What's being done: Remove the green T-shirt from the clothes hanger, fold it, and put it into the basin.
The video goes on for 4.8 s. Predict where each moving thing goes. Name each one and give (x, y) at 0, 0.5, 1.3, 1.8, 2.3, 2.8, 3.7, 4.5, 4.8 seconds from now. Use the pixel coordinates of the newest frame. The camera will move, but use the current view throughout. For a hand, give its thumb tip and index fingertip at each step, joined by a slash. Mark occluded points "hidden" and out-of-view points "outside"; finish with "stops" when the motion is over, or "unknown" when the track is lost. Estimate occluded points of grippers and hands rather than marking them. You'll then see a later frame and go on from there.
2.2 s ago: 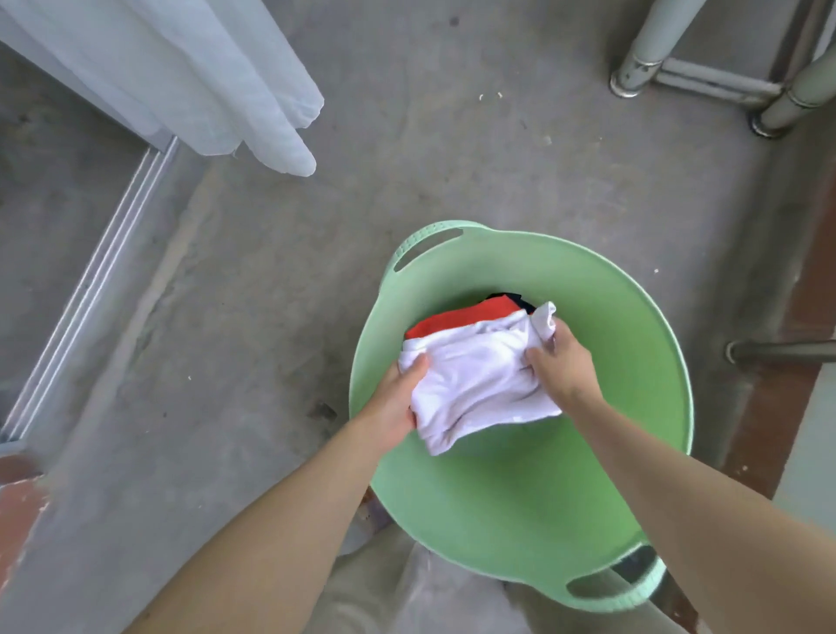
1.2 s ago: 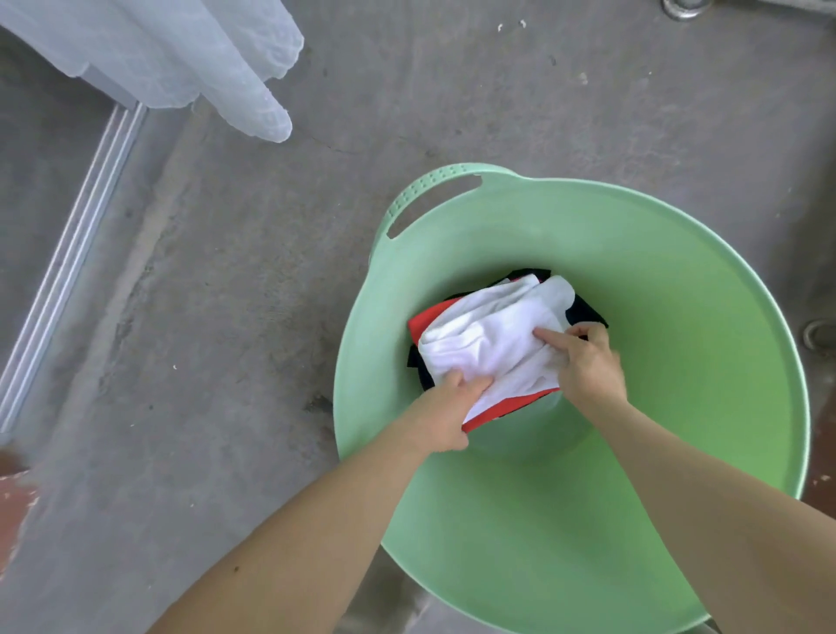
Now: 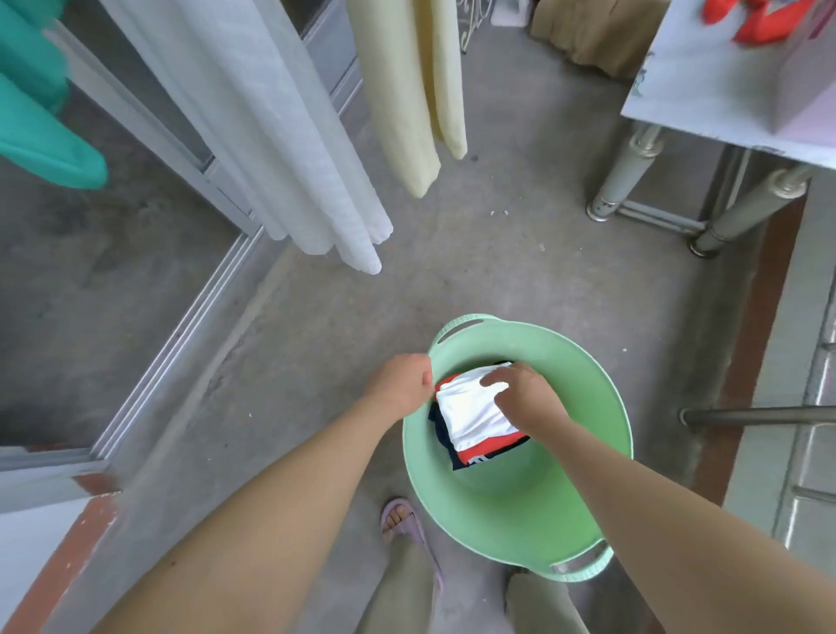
green T-shirt with navy sleeves: (33, 111) (33, 111) (33, 111) outside outside outside outside outside (67, 17)
left hand: (424, 381)/(426, 383) (283, 286)/(282, 294) unknown
right hand: (507, 396)/(481, 383) (429, 286)/(382, 278) unknown

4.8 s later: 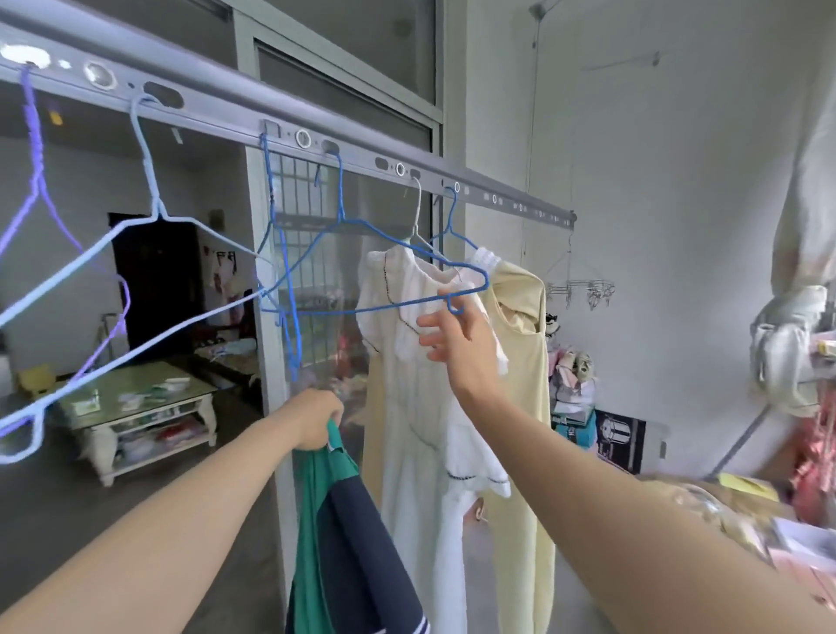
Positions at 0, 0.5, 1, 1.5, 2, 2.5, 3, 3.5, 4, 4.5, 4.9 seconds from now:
green T-shirt with navy sleeves: (340, 543) outside outside outside outside outside outside outside outside outside outside
blue wire hanger: (359, 265) (369, 296) (369, 296) (369, 296) (369, 296) (369, 296) hidden hidden hidden hidden hidden
left hand: (316, 432)/(329, 431) (388, 512)/(422, 524) (420, 593)/(455, 620) outside outside outside (673, 599)/outside outside (669, 574)/(653, 581) (583, 586)/(580, 579) (543, 529)/(525, 544)
right hand: (444, 312)/(436, 296) (470, 544)/(457, 501) (596, 592)/(593, 600) (698, 577)/(676, 585) (739, 557)/(718, 571) (809, 574)/(776, 585) (801, 540)/(781, 565) (795, 528)/(786, 561) outside (781, 609)/outside outside

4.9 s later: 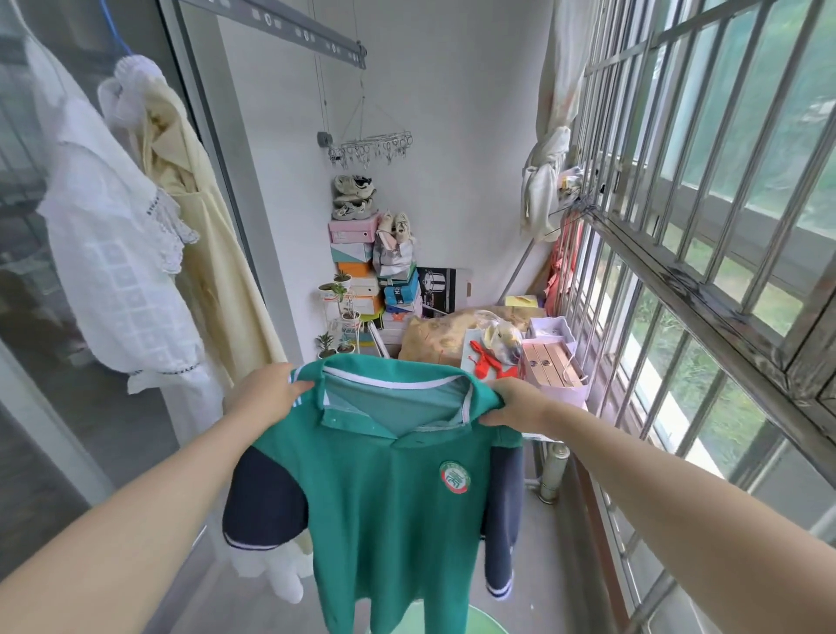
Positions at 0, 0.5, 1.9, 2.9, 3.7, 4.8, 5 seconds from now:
green T-shirt with navy sleeves: (392, 490) (383, 484) (434, 495) (408, 518) (427, 494) (444, 506) (442, 499)
left hand: (310, 376)/(294, 394) (285, 389)/(281, 410) (357, 426)/(356, 406) (342, 410)/(342, 404) (369, 405)/(365, 401) (432, 388)/(438, 386) (422, 383)/(424, 383)
right hand: (484, 421)/(475, 414) (488, 380)/(488, 391) (536, 423)/(512, 407) (494, 441)/(486, 456) (519, 412)/(499, 417) (458, 399)/(449, 405) (459, 395)/(449, 403)

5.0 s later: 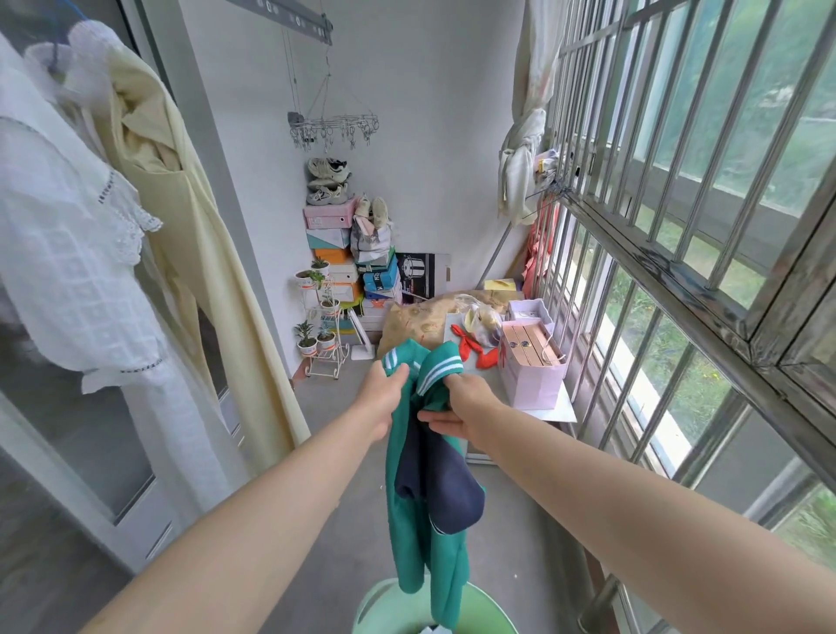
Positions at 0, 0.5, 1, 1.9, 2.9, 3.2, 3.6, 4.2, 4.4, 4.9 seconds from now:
green T-shirt with navy sleeves: (431, 477) (420, 484) (420, 486) (411, 471) (415, 490) (419, 498) (408, 511) (366, 525) (376, 512) (393, 549)
left hand: (408, 365)/(410, 365) (448, 391)/(439, 365) (409, 386)/(417, 360) (332, 337)/(376, 365) (355, 411)/(383, 389) (384, 445)/(380, 406) (367, 443)/(354, 437) (347, 415)/(348, 406) (299, 372)/(330, 383) (360, 504)/(350, 472)
right hand: (445, 375)/(436, 383) (420, 334)/(422, 370) (443, 440)/(449, 401) (419, 421)/(411, 426) (437, 409)/(442, 410) (426, 418)/(433, 408) (417, 405)/(420, 401) (401, 486)/(392, 478) (406, 451)/(392, 461) (420, 496)/(406, 475)

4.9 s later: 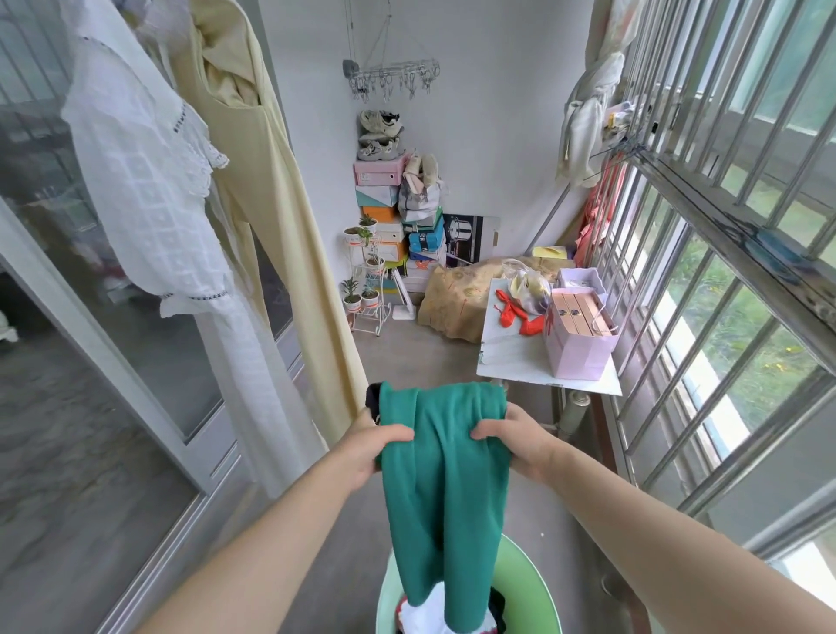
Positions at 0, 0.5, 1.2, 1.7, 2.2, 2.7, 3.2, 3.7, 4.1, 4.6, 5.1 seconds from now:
green T-shirt with navy sleeves: (444, 484) (453, 467) (467, 481) (462, 493) (471, 497) (429, 459) (462, 434) (469, 445) (490, 427) (495, 439) (476, 453)
left hand: (416, 440)/(405, 412) (394, 438)/(425, 409) (410, 453)/(429, 425) (375, 447)/(409, 425) (449, 471)/(445, 429) (431, 441)/(424, 428) (444, 404)/(462, 406) (421, 395)/(451, 424) (428, 417)/(454, 439) (472, 453)/(480, 468) (454, 470)/(452, 449)
right hand: (473, 439)/(460, 419) (491, 423)/(472, 390) (520, 442)/(496, 434) (504, 424)/(493, 428) (495, 424)/(479, 427) (476, 443)/(482, 424) (526, 409)/(472, 421) (508, 431)/(483, 431) (505, 443)/(494, 421) (516, 454)/(498, 429) (536, 446)/(507, 429)

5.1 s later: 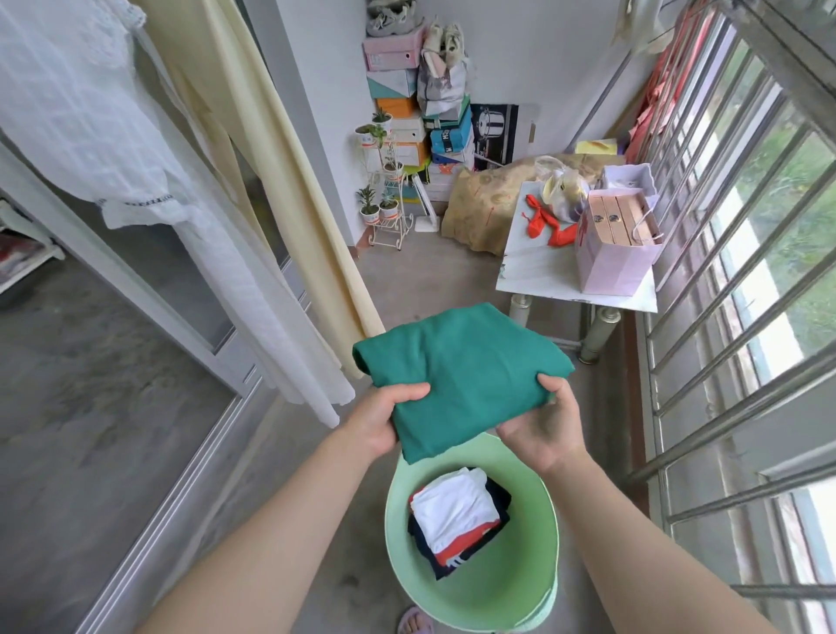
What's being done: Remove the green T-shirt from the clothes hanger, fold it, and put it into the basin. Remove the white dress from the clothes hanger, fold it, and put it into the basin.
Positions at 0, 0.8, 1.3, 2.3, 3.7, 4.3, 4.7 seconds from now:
green T-shirt with navy sleeves: (460, 376) (436, 480) (446, 496) (447, 497) (449, 502) (449, 502) hidden
left hand: (433, 394)/(434, 372) (410, 498)/(413, 483) (425, 523)/(426, 506) (438, 526)/(428, 478) (390, 468)/(389, 471) (289, 380)/(293, 384) (97, 218)/(109, 226)
right hand: (526, 372)/(499, 352) (481, 453)/(471, 458) (482, 477)/(478, 481) (454, 519)/(443, 482) (456, 477)/(443, 473) (391, 364)/(376, 365) (289, 220)/(271, 220)

